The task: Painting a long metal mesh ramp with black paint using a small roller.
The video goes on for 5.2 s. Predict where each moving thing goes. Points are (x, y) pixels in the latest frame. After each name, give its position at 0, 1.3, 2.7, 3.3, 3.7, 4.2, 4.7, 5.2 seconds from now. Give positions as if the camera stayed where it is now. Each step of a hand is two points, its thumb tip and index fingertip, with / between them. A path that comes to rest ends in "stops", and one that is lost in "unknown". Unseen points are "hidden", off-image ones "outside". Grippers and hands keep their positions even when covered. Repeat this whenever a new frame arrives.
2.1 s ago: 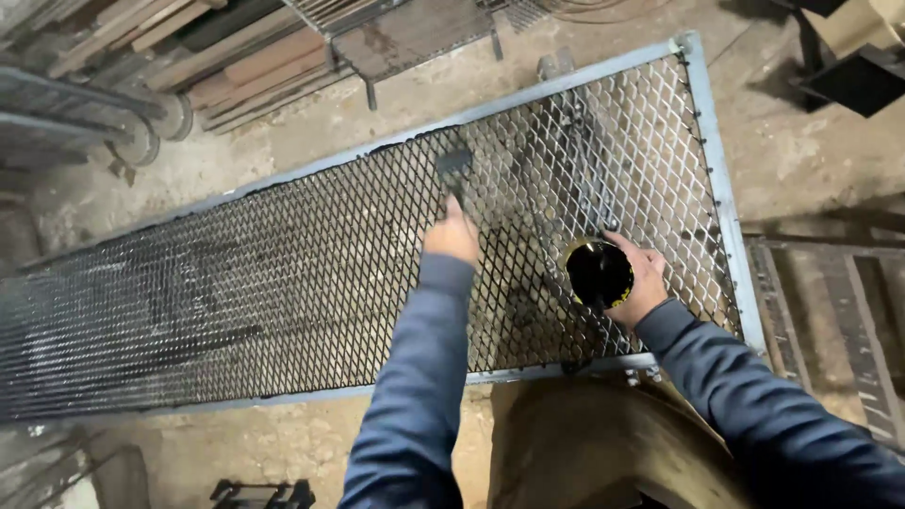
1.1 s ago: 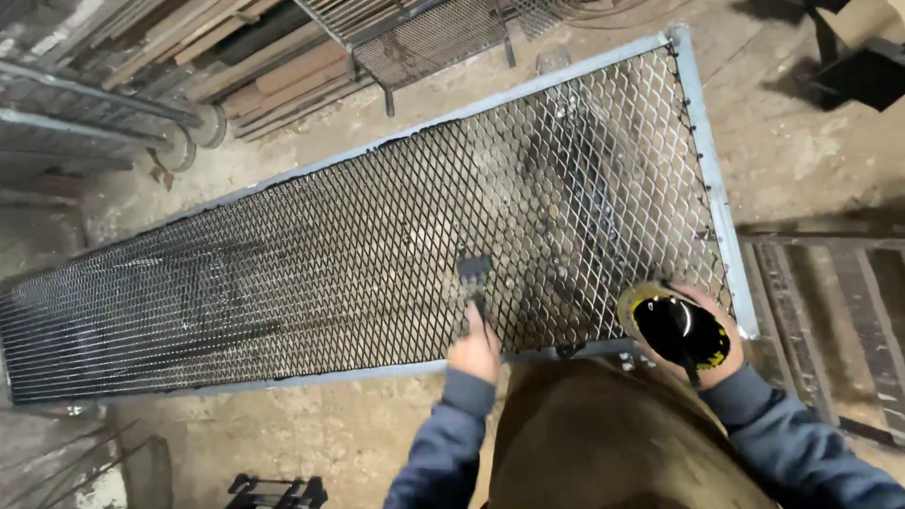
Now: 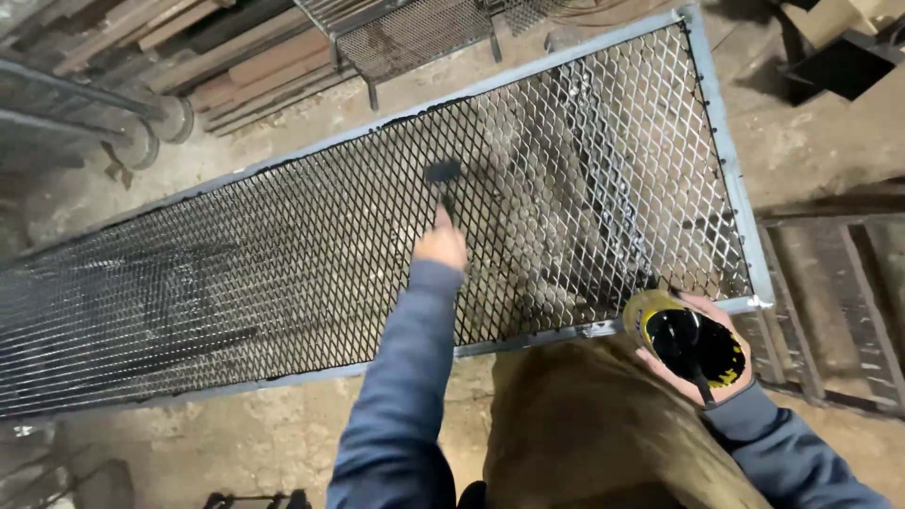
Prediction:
small black paint roller: (443, 184) (477, 267) (476, 307) (509, 294) (544, 267) (509, 293) (480, 320) (484, 339)
yellow can of black paint: (687, 341) (717, 375) (656, 423) (652, 431) (650, 429) (725, 411) (753, 400) (709, 402)
left hand: (455, 227)/(431, 204) (488, 319)/(468, 293) (428, 342)/(448, 316) (459, 324)/(482, 300) (490, 298)/(512, 274) (464, 332)/(483, 304) (470, 375)/(463, 347) (487, 393)/(471, 365)
right hand: (641, 356)/(679, 299) (673, 391)/(709, 335) (619, 418)/(660, 385) (632, 426)/(663, 398) (619, 423)/(653, 397) (682, 418)/(730, 374) (709, 416)/(737, 364) (669, 418)/(694, 368)

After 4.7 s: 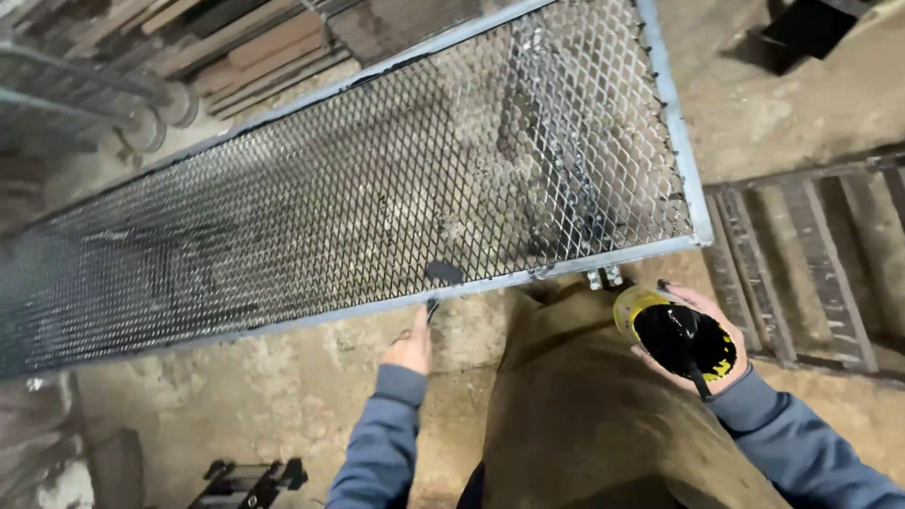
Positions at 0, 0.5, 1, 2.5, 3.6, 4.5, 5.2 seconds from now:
small black paint roller: (438, 284) (442, 304) (424, 265) (449, 270) (403, 120) (412, 148) (411, 135)
yellow can of black paint: (677, 335) (636, 340) (601, 322) (659, 309) (632, 295) (639, 284) (649, 283)
left hand: (426, 338)/(421, 311) (442, 358)/(428, 330) (422, 332)/(412, 287) (463, 314)/(444, 293) (412, 159)/(397, 148) (385, 200)/(389, 166) (389, 157)/(382, 144)
right hand: (637, 355)/(662, 299) (599, 360)/(621, 305) (564, 341)/(589, 284) (624, 330)/(635, 287) (597, 315)/(617, 265) (610, 304)/(621, 264) (613, 304)/(643, 251)

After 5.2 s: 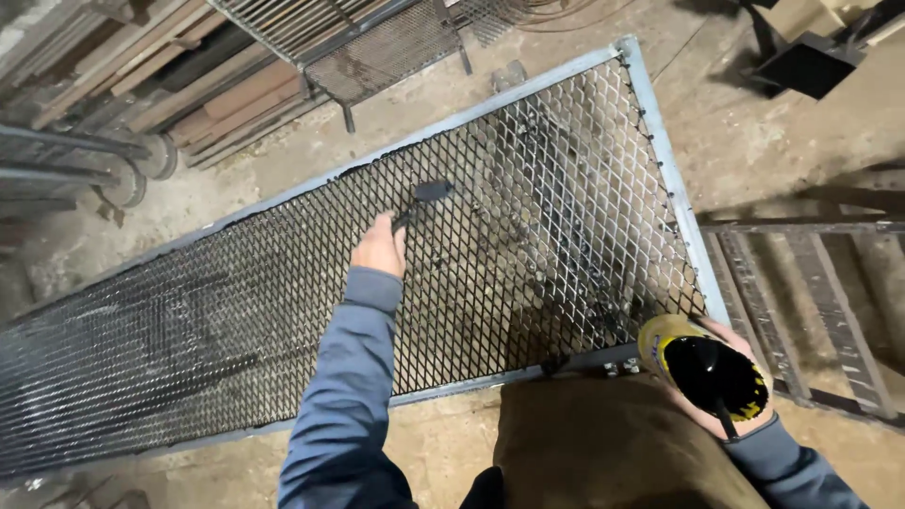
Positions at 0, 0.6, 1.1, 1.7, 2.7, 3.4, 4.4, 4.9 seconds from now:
small black paint roller: (420, 201) (446, 157) (459, 141) (422, 157) (444, 148) (451, 145) (482, 188) (497, 179)
yellow can of black paint: (704, 369) (713, 378) (713, 381) (720, 383) (723, 380) (722, 374) (733, 368) (747, 371)
left hand: (401, 228)/(391, 213) (404, 164)/(400, 162) (411, 145)/(407, 142) (381, 155)/(377, 154) (399, 150)/(394, 150) (422, 172)/(416, 146) (478, 236)/(463, 203) (504, 223)/(481, 196)
right hand: (666, 388)/(694, 334) (665, 388)/(696, 349) (663, 386)/(706, 339) (673, 384)/(710, 342) (677, 386)/(714, 340) (683, 383)/(711, 334) (704, 375)/(719, 333) (706, 374)/(719, 343)

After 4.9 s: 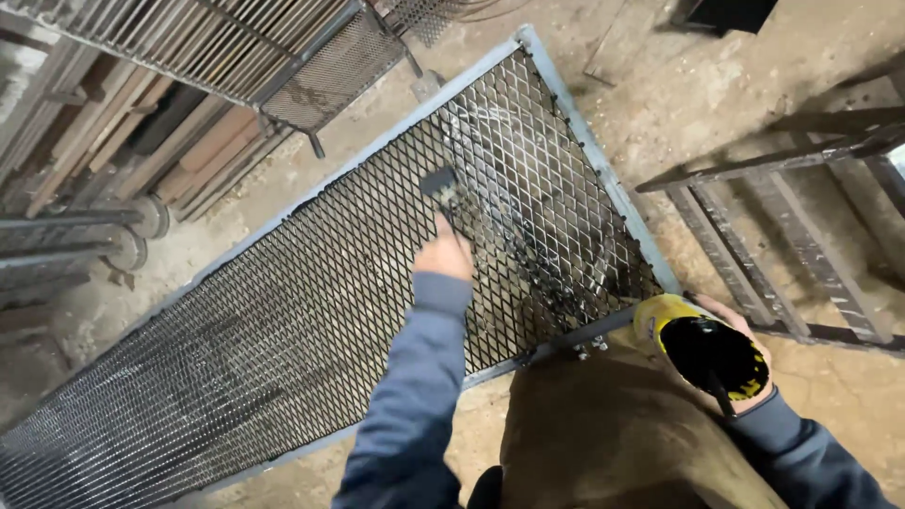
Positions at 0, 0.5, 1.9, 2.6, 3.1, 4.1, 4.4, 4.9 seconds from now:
small black paint roller: (441, 195) (462, 238) (422, 202) (417, 228) (500, 349) (495, 278) (509, 341) (520, 334)
yellow can of black paint: (704, 349) (700, 348) (692, 354) (688, 365) (709, 359) (727, 369) (734, 355) (728, 352)
left hand: (457, 237)/(430, 214) (481, 285)/(449, 258) (434, 253)/(411, 225) (429, 279)/(405, 252) (518, 409)/(491, 377) (509, 337)/(485, 305) (520, 405)/(498, 364) (540, 391)/(515, 359)
right hand: (668, 357)/(673, 326) (666, 356)/(680, 312) (656, 374)/(667, 322) (661, 382)/(660, 349) (668, 380)/(684, 323) (692, 392)/(697, 341) (695, 380)/(698, 335) (693, 377)/(695, 327)

